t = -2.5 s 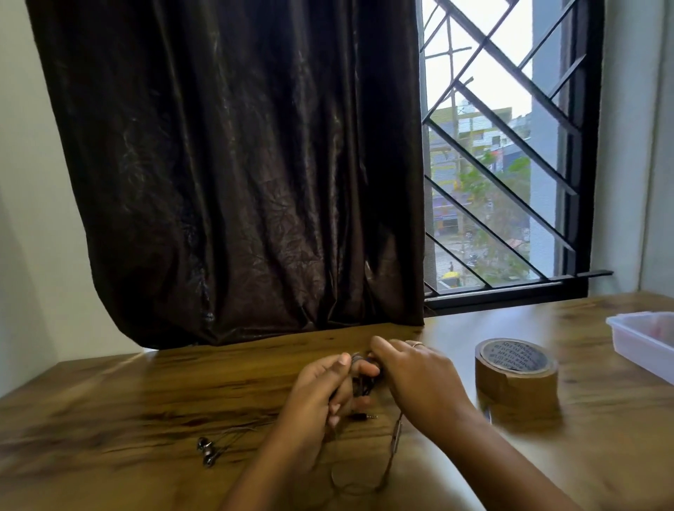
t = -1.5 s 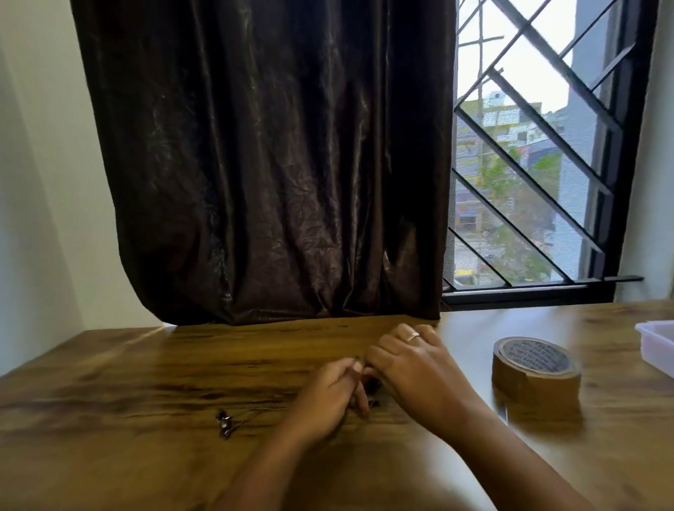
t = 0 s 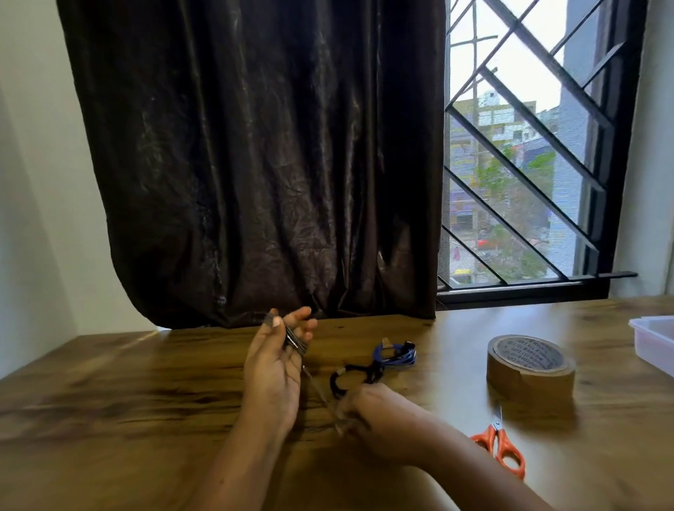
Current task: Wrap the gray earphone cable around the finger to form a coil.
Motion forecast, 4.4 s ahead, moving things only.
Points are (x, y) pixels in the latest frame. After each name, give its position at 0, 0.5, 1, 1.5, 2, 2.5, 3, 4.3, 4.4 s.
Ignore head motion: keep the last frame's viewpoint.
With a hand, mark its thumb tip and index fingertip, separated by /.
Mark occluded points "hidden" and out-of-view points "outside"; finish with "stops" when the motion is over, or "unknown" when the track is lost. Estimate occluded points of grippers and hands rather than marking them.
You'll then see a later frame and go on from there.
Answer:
gray earphone cable: (299, 350) (333, 354) (350, 377) (328, 341) (285, 325) (370, 360) (355, 350) (353, 353) (357, 349)
left hand: (279, 317)/(293, 306) (327, 339)/(346, 342) (345, 335)/(355, 371) (315, 313)/(347, 308) (292, 326)/(293, 303) (361, 340)/(391, 367) (337, 331)/(372, 326) (339, 331)/(357, 344) (341, 331)/(359, 342)
right hand: (344, 425)/(346, 438) (345, 365)/(334, 382) (353, 348)/(350, 353) (359, 351)/(348, 360) (326, 378)/(318, 378) (382, 332)/(369, 332) (373, 354)/(350, 356) (350, 361)/(360, 334) (350, 358)/(364, 330)

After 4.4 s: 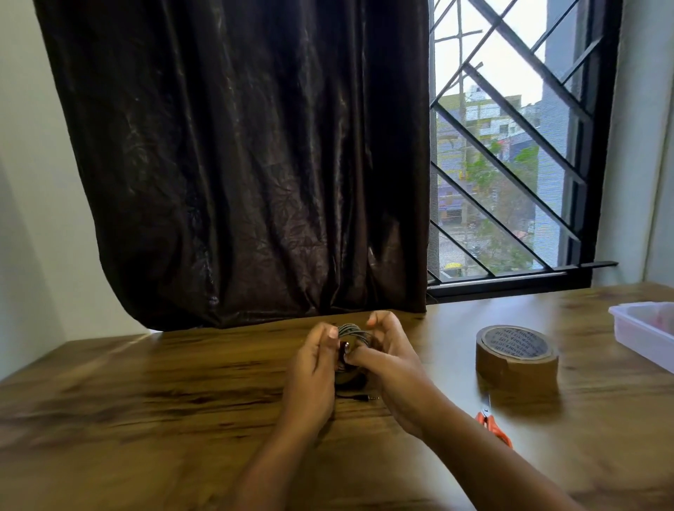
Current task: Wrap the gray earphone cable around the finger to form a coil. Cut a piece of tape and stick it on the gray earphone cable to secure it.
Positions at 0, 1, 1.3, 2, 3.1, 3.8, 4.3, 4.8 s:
gray earphone cable: (350, 343) (335, 350) (341, 356) (360, 395) (374, 421) stops
left hand: (334, 327)/(351, 337) (311, 328)/(328, 339) (322, 331)/(342, 338) (341, 371)/(345, 370) (341, 366)/(344, 368) (500, 359)/(496, 357) (499, 366)/(503, 371) (465, 379)/(461, 380)
right hand: (343, 353)/(356, 326) (360, 350)/(351, 331) (352, 350)/(344, 337) (366, 372)/(355, 367) (538, 358)/(509, 335) (539, 376)/(517, 367) (535, 376)/(509, 360) (526, 364)/(508, 327)

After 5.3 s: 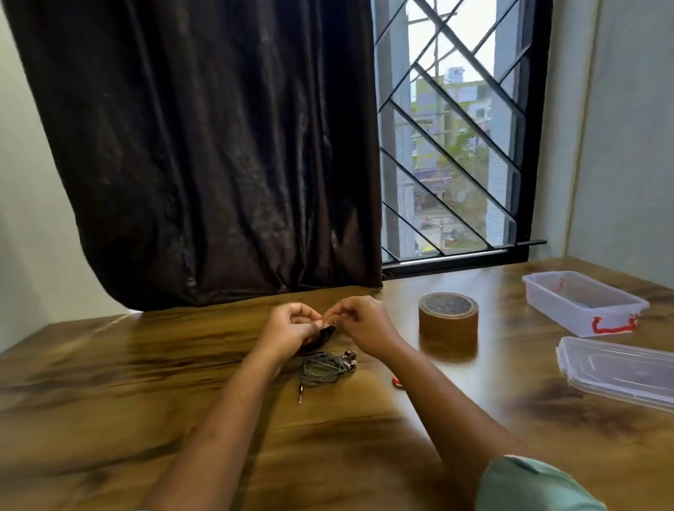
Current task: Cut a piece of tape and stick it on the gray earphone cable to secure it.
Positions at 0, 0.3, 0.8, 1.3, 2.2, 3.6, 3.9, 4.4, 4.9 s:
gray earphone cable: (324, 368) (324, 368) (321, 370) (323, 372) (324, 355) stops
small piece of brown tape: (324, 322) (324, 335) (330, 348) (321, 352) (324, 341) hidden hidden hidden (323, 330)
left hand: (322, 324)/(322, 320) (320, 338)/(321, 332) (313, 356)/(298, 354) (315, 358)/(318, 356) (318, 336)/(329, 334) (324, 337)/(320, 314) (323, 339)/(323, 317) (323, 336)/(324, 316) (327, 339)/(330, 310)
right hand: (337, 320)/(325, 318) (339, 323)/(330, 329) (324, 334)/(321, 340) (322, 351)/(314, 346) (328, 353)/(317, 329) (323, 328)/(320, 331) (321, 332)/(313, 330) (323, 324)/(320, 330) (333, 325)/(320, 326)

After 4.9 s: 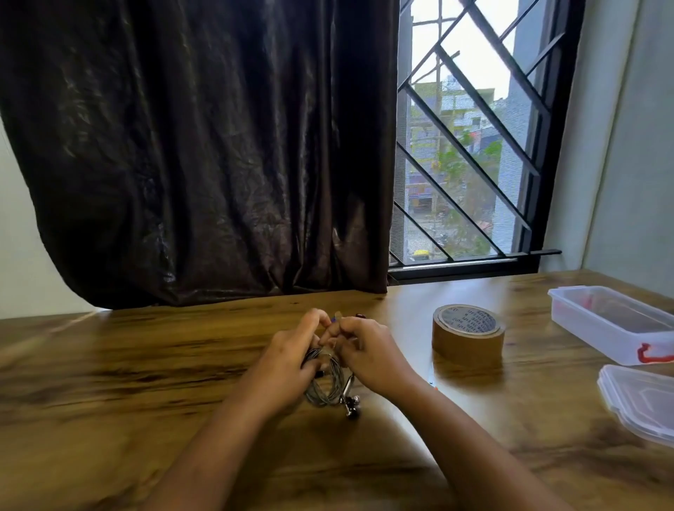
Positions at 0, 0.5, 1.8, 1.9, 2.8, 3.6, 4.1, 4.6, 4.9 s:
gray earphone cable: (326, 379) (332, 380) (325, 379) (325, 377) (333, 372) (286, 385) (287, 393) stops
clear plastic box with red latches: (614, 322) (614, 322) (614, 322) (614, 322) (614, 322) (614, 322) (614, 322) (614, 322) (599, 316)
left hand: (330, 357)/(335, 323) (328, 349)/(342, 329) (322, 353)/(332, 333) (318, 350)/(327, 332) (324, 350)/(319, 343) (278, 362)/(273, 360) (272, 334)/(274, 337) (491, 312)/(487, 316) (568, 340)/(564, 340)
right hand: (336, 340)/(321, 341) (335, 350)/(330, 336) (330, 341)/(319, 334) (320, 340)/(312, 333) (330, 341)/(333, 337) (310, 382)/(305, 370) (323, 350)/(314, 351) (558, 317)/(546, 304) (642, 350)/(633, 320)

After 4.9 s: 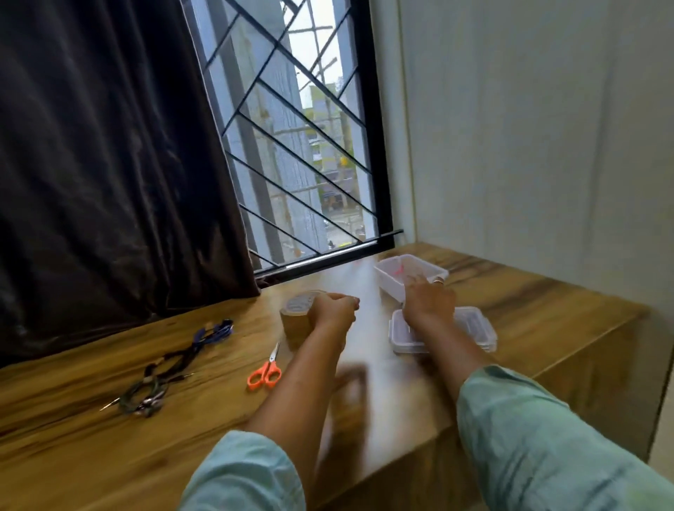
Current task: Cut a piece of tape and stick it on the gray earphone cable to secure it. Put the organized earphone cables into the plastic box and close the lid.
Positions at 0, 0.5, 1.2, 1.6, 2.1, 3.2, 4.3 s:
gray earphone cable: (142, 397) (142, 397) (142, 397) (142, 397) (142, 397) (144, 401) (239, 342)
clear plastic box with red latches: (410, 276) (364, 268) (134, 437) (135, 433) (158, 424) (226, 365) (237, 366)
left hand: (353, 300)/(354, 300) (295, 284)/(297, 280) (41, 469)/(65, 457) (54, 421)/(68, 428) (95, 392)/(112, 393) (123, 403)/(115, 394) (227, 336)/(220, 334)
right hand: (410, 294)/(408, 275) (374, 278)/(371, 276) (168, 436)/(157, 438) (172, 439)/(174, 426) (197, 431)/(200, 411) (183, 392)/(159, 368) (249, 332)/(264, 323)

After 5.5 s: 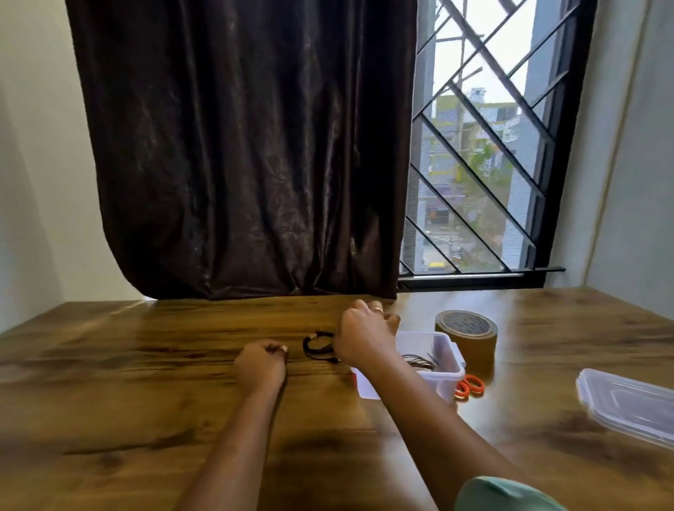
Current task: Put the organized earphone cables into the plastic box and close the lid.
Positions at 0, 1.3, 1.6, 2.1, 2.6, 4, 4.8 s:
black earphone cable: (321, 346) (292, 358) (297, 339) (350, 320) (382, 347) (381, 373) (381, 373)
blue earphone cable: (358, 325) (358, 325) (358, 325) hidden hidden (355, 322) (383, 300)
left hand: (280, 346)/(278, 345) (283, 349)/(279, 355) (282, 329)/(288, 330) (332, 324)/(330, 317) (369, 345)/(370, 340) (347, 320)/(344, 323) (370, 294)/(371, 285)
right hand: (346, 330)/(345, 321) (302, 369)/(302, 361) (301, 363)/(297, 353) (359, 324)/(363, 296) (393, 368)/(395, 345) (367, 331)/(371, 332) (394, 299)/(399, 291)

